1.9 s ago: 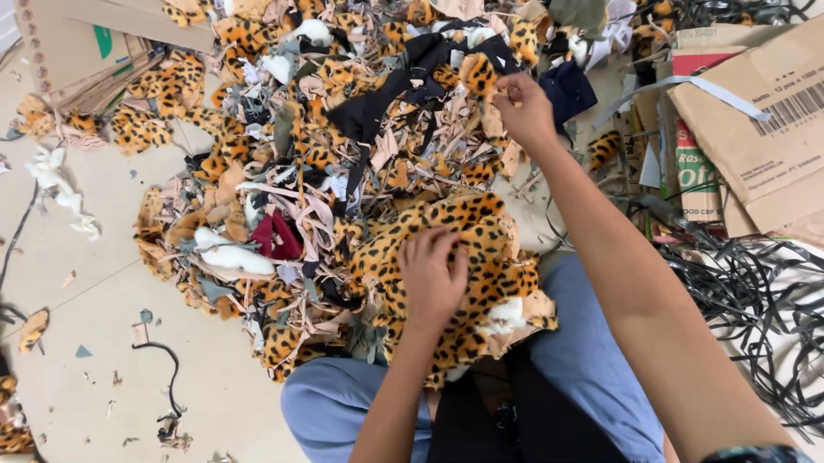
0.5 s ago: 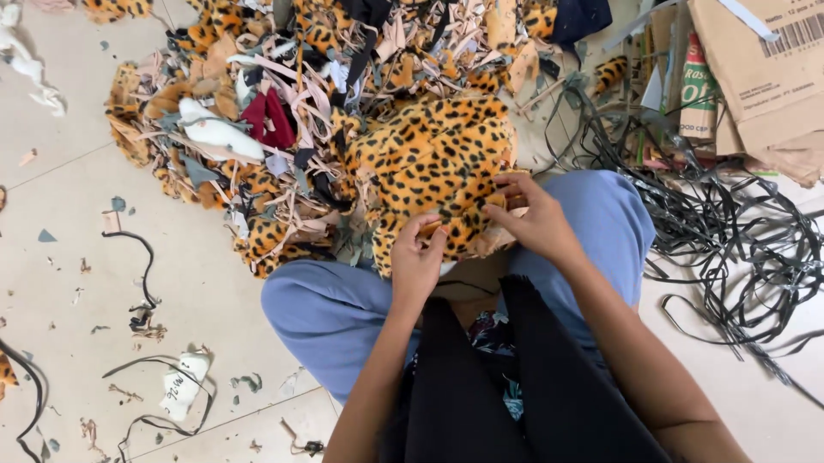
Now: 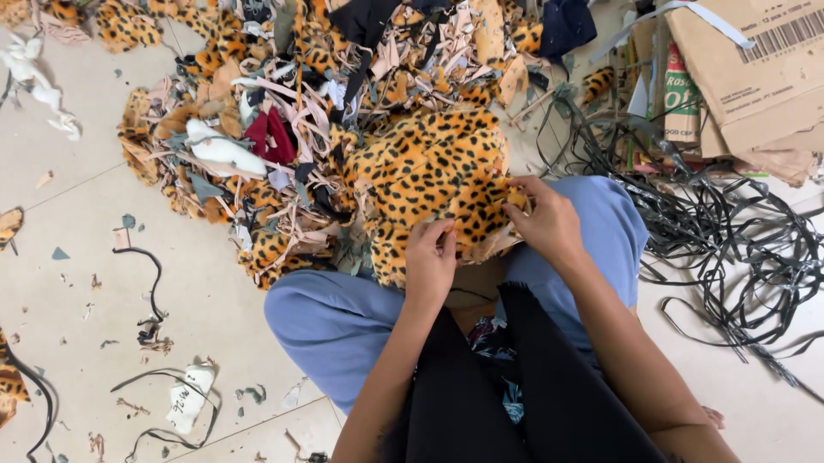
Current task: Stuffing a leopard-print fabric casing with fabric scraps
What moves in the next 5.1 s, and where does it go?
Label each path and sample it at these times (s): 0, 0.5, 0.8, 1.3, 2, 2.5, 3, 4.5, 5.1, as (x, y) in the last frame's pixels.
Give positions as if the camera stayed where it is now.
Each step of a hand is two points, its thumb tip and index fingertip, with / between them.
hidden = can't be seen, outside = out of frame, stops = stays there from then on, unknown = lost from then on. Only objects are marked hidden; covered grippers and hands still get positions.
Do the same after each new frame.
leopard-print fabric bundle: (435, 183) (441, 188) (442, 189) (442, 192) (441, 198) (440, 197) (441, 197) (430, 192) (435, 191)
left hand: (451, 233)/(453, 225) (430, 229)/(426, 206) (434, 234)/(429, 206) (438, 238)/(433, 211) (374, 219)/(365, 226) (375, 225)/(364, 212) (372, 218)/(366, 211) (420, 206)/(417, 189) (435, 221)/(428, 194)
right hand: (506, 211)/(512, 185) (430, 209)/(426, 175) (433, 210)/(428, 180) (438, 213)/(432, 183) (408, 206)/(401, 174) (407, 210)/(402, 178) (395, 225)/(394, 183) (429, 195)/(423, 161) (438, 205)/(431, 172)

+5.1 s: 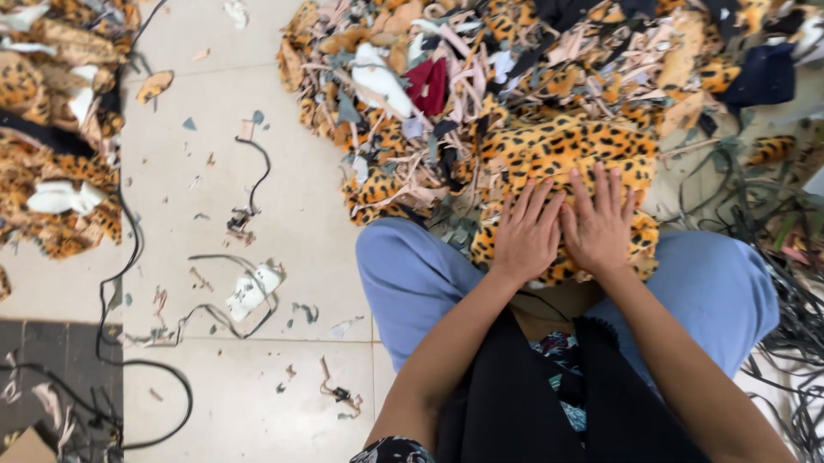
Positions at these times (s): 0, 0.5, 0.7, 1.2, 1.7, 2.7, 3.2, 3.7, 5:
leopard-print fabric scrap: hidden (387, 188) (389, 187) (406, 188) (471, 201) (533, 226) (548, 227) (551, 229) (544, 231)
left hand: (559, 219)/(564, 191) (367, 189)/(352, 191) (389, 184)/(387, 184) (391, 173)/(389, 149) (414, 212)/(407, 212) (501, 223)/(496, 221) (510, 225)/(500, 219) (511, 230)/(508, 223) (533, 225)/(531, 200)
right hand: (561, 205)/(572, 171) (417, 216)/(408, 204) (402, 206)/(386, 168) (390, 182)/(403, 178) (480, 190)/(492, 182) (570, 217)/(577, 213) (606, 220)/(608, 215) (602, 214)/(600, 201) (544, 217)/(562, 183)

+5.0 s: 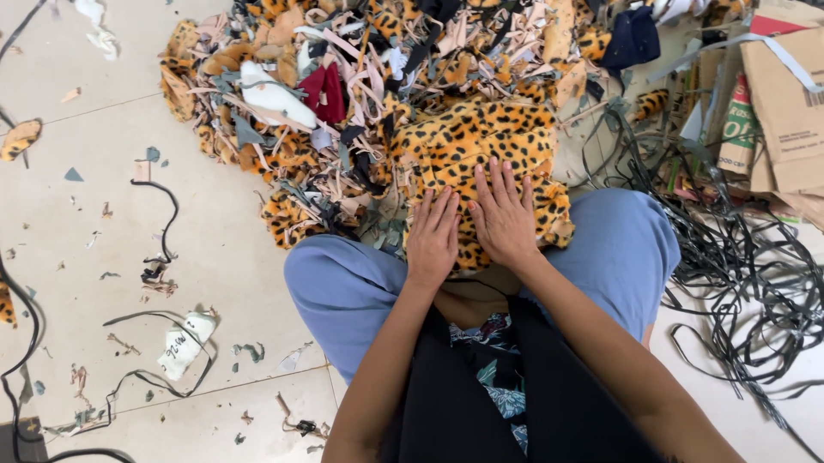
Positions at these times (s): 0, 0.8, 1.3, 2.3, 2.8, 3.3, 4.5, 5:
oval leopard-print fabric scrap: hidden hidden hidden hidden (328, 189) (350, 173) (377, 177) (377, 177)
leopard-print fabric strip: (286, 219) (286, 219) (286, 219) (286, 219) (286, 219) (286, 219) (320, 209) (433, 182)
left hand: (459, 212)/(450, 188) (439, 217)/(412, 191) (448, 190)/(405, 176) (301, 208)/(297, 200) (332, 195)/(326, 198) (348, 190)/(344, 178) (317, 206)/(302, 188) (394, 192)/(382, 179)
right hand: (468, 202)/(477, 166) (505, 192)/(526, 162) (531, 155)/(561, 130) (349, 228)/(332, 211) (343, 194)/(343, 176) (354, 200)/(357, 168) (345, 239)/(347, 231) (464, 176)/(470, 174)

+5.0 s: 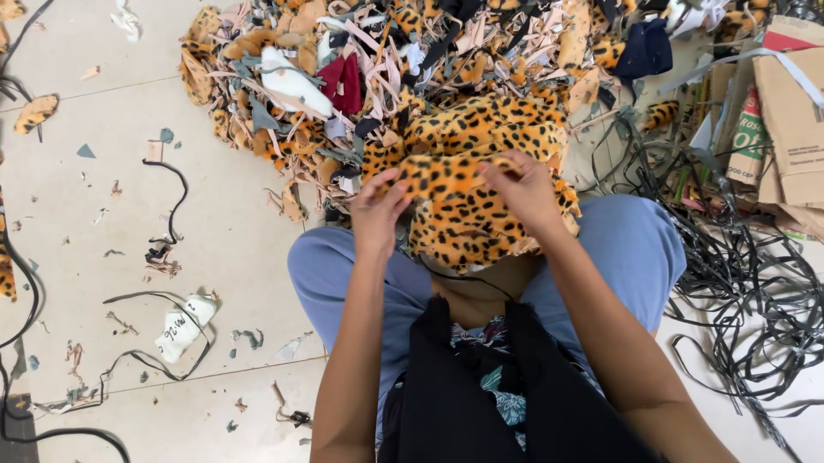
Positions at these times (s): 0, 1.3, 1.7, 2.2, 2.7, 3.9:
leopard-print fabric strip: (444, 174) (485, 158) (485, 156) (493, 159) hidden hidden
left hand: (405, 181)/(394, 168) (414, 176)/(412, 173) (402, 181)/(403, 171) (496, 180)/(499, 154) (496, 196)/(496, 171) (493, 164)/(489, 132)
right hand: (476, 168)/(482, 167) (550, 136)/(553, 131) (553, 134)/(571, 118) (498, 177)/(503, 142) (494, 187)/(501, 153) (497, 184)/(501, 150)

